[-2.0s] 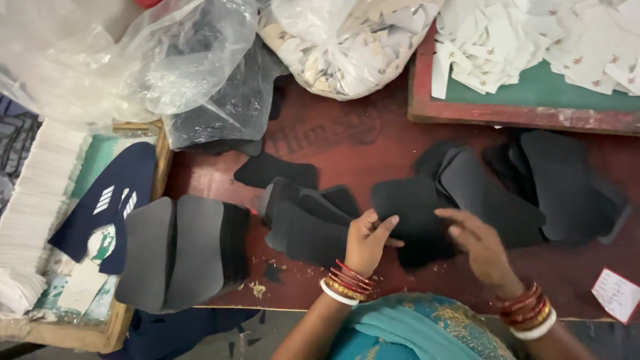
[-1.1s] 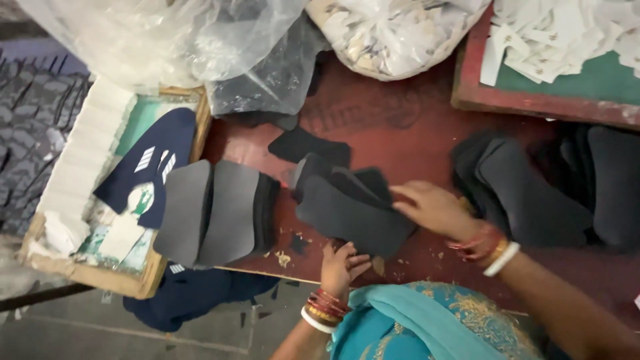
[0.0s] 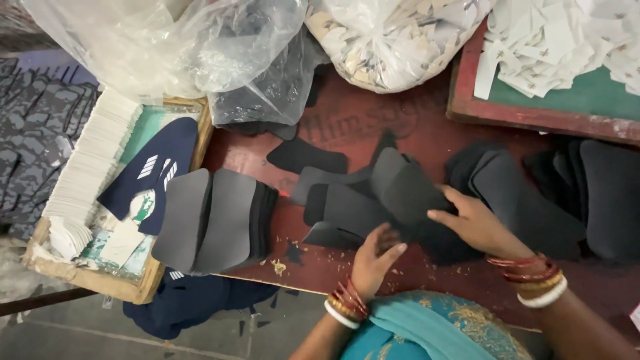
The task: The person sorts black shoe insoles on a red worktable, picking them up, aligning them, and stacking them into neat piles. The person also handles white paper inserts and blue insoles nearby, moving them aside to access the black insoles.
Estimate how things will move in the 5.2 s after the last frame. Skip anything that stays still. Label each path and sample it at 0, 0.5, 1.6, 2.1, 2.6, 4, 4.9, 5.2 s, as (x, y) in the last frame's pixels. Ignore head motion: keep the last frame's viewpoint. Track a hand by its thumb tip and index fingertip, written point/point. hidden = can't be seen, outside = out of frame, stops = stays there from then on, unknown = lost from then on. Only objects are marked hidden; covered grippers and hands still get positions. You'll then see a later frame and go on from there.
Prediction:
fanned bunch of black insoles: (412, 195) (422, 209) (426, 209) (425, 209) (428, 210) (415, 218) (422, 208) (424, 211)
left hand: (401, 246)/(390, 225) (418, 233)/(424, 220) (426, 242)/(426, 226) (427, 238)/(423, 217) (428, 239)/(423, 217) (404, 236)/(400, 218) (424, 230)/(417, 209) (428, 234)/(421, 213)
right hand: (432, 215)/(432, 190) (447, 221)/(456, 219) (459, 223)/(469, 219) (454, 229)/(479, 202) (463, 224)/(475, 203) (622, 192)/(634, 178) (613, 207)/(621, 198) (495, 224)/(500, 214)

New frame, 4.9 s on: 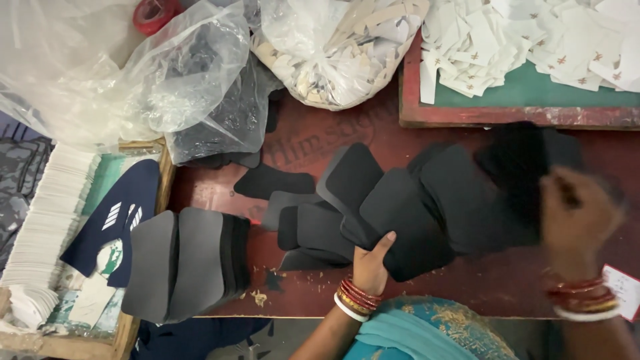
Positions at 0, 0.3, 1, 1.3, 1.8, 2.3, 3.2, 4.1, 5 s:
fanned bunch of black insoles: (385, 215) (387, 217) (376, 222) (386, 228) (373, 217) (381, 219) (385, 230) (388, 222) (390, 233)
left hand: (391, 236)/(383, 215) (396, 238)/(387, 219) (370, 225)/(381, 218) (371, 224)/(392, 221) (379, 232)/(374, 218) (387, 234)/(387, 218) (368, 246)/(370, 234) (384, 242)/(390, 238) (386, 232)/(387, 220)
right hand: (553, 189)/(559, 181) (456, 220)/(459, 209) (466, 211)/(467, 207) (484, 197)/(476, 185) (465, 216)/(465, 213) (450, 225)/(461, 220) (470, 213)/(472, 206) (402, 247)/(407, 223) (462, 215)/(477, 208)

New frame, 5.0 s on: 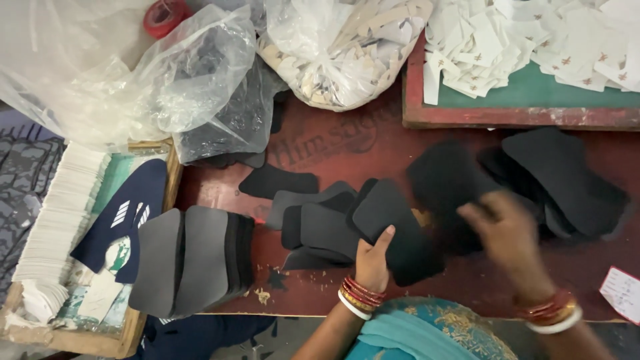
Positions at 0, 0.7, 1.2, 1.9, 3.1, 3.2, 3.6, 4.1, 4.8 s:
fanned bunch of black insoles: (394, 230) (387, 214) (384, 216) hidden hidden hidden hidden hidden hidden
small bunch of black insoles: (327, 231) (327, 231) (327, 231) (345, 233) (356, 229) (366, 221) (382, 221) (377, 223) (386, 228)
left hand: (390, 228)/(391, 217) (389, 240)/(389, 238) (382, 227)/(380, 209) (311, 226)/(309, 214) (374, 242)/(376, 241) (377, 235)/(385, 235) (381, 234)/(374, 255) (383, 235)/(380, 254) (379, 232)/(384, 221)
right hand: (467, 212)/(482, 205) (412, 242)/(409, 227) (492, 201)/(490, 182) (594, 176)/(597, 159) (384, 233)/(385, 231) (389, 229)/(396, 225) (411, 220)/(421, 218) (414, 222)/(416, 211) (462, 212)/(469, 191)

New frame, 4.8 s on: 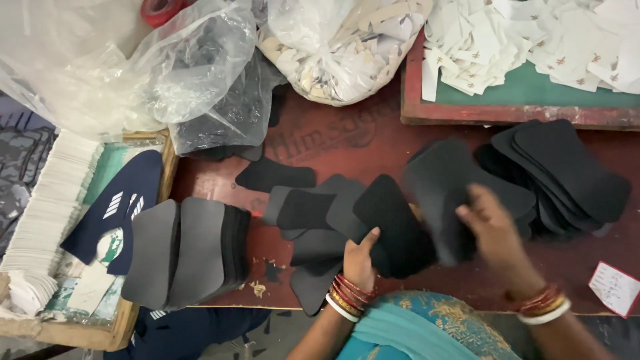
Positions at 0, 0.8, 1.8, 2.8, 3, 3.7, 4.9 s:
stack of black insoles: (303, 208) (303, 208) (315, 210) (322, 201) (318, 198) (325, 205) (366, 213)
left hand: (376, 230)/(381, 220) (384, 234)/(387, 242) (298, 247)/(305, 241) (298, 201)/(271, 196) (307, 205)/(280, 197) (313, 212)/(305, 196) (368, 218)/(376, 215)
right hand: (457, 211)/(464, 192) (510, 199)/(513, 189) (346, 219)/(343, 195) (391, 205)/(391, 176) (355, 204)/(355, 168) (352, 204)/(340, 186) (402, 218)/(406, 209)

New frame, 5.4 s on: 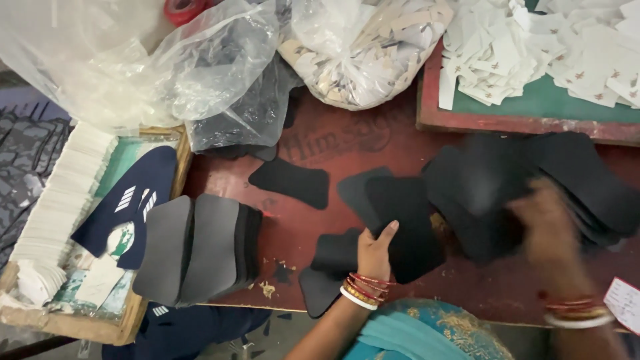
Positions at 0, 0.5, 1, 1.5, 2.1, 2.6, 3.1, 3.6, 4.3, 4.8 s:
stack of black insoles: (397, 222) (404, 219) (411, 212) (415, 218) (410, 227) (457, 212) hidden hidden hidden hidden
black insole: (336, 252) (336, 252) (336, 252) (336, 252) (336, 252) (336, 252) (343, 256) (379, 245) (508, 214) hidden
pair of black insoles: (321, 290) (321, 290) (321, 290) (321, 290) (321, 290) (321, 290) (321, 290) (321, 290) (321, 290) (347, 254)
left hand: (394, 223)/(397, 219) (395, 220)/(399, 211) (406, 224)/(410, 225) (408, 226)/(413, 221) (399, 221)/(400, 206) (370, 222)/(369, 206) (303, 267)/(299, 270) (316, 222)/(327, 218) (380, 213)/(377, 183) (340, 265)/(319, 237)
right hand: (518, 203)/(525, 188) (448, 225)/(460, 216) (450, 217)/(452, 205) (436, 231)/(447, 217) (571, 186)/(601, 162) (484, 217)/(486, 205) (382, 250)/(376, 227) (413, 236)/(413, 233) (513, 221)/(517, 192) (512, 179)/(529, 163)

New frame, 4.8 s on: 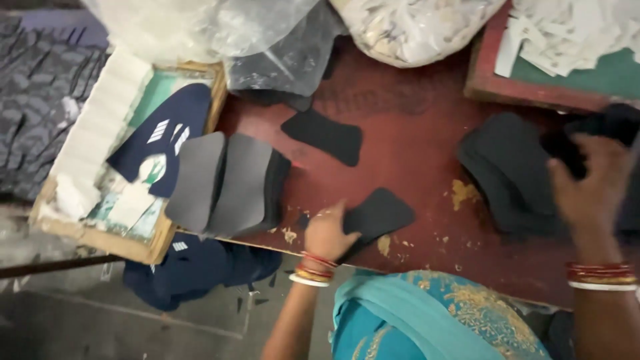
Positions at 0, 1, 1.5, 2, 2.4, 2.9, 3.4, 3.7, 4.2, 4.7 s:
small black insole: (323, 136) (323, 136) (323, 136) (323, 136) (323, 136) (332, 139) (402, 152) (481, 182) (504, 180) (529, 194)
pair of black insoles: (370, 220) (431, 217) (481, 235) (538, 207) (545, 172) hidden hidden hidden hidden hidden
left hand: (358, 232)/(340, 202) (410, 209)/(413, 209) (405, 214)/(422, 201) (489, 205)/(480, 185) (518, 171)/(482, 162) (366, 154)/(345, 141) (390, 177)/(381, 161) (444, 203)/(434, 173) (459, 211)/(455, 186) (482, 219)/(483, 186)
right hand: (557, 168)/(580, 151) (457, 202)/(448, 189) (479, 215)/(484, 213) (579, 188)/(580, 181) (639, 173)/outside (582, 174)/(604, 146) (575, 178)/(570, 167) (529, 168)/(523, 150) (527, 188)/(519, 194) (529, 206)/(517, 197)

